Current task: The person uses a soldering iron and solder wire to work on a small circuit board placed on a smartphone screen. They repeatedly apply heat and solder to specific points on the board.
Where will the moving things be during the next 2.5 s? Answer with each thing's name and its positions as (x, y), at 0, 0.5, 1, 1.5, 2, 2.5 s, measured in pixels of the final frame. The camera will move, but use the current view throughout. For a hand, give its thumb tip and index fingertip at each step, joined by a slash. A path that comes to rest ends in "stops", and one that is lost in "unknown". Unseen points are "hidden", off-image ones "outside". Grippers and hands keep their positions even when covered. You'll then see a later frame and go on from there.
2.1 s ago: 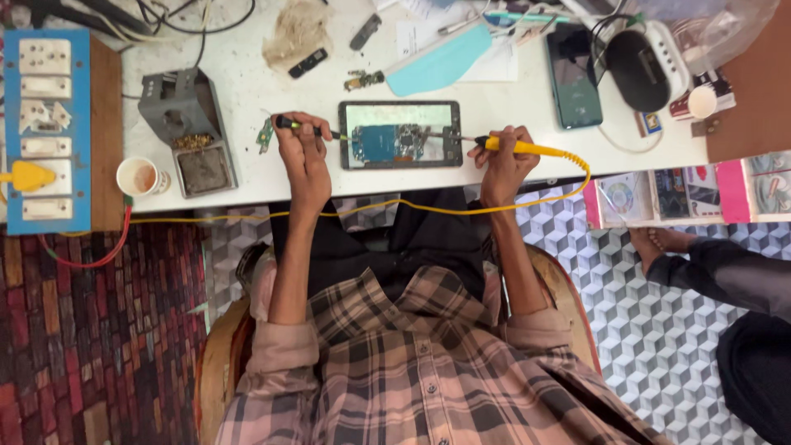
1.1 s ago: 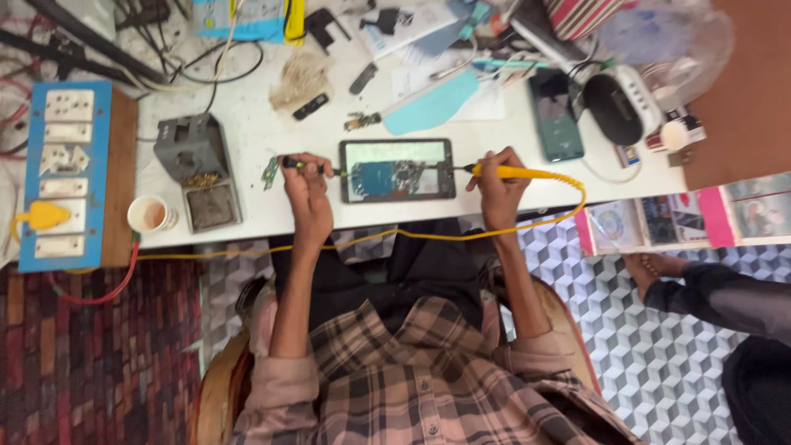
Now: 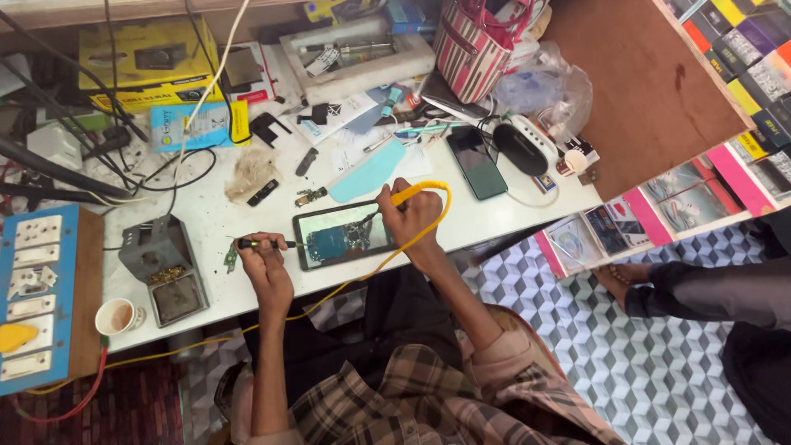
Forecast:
yellow soldering iron: (397, 199) (411, 205) (427, 212) (431, 215) (437, 193) (438, 211)
right hand: (385, 190)/(392, 202) (396, 194)/(407, 215) (423, 198)/(426, 215) (428, 197)/(427, 217) (439, 195)/(434, 193) (433, 197)/(433, 211)

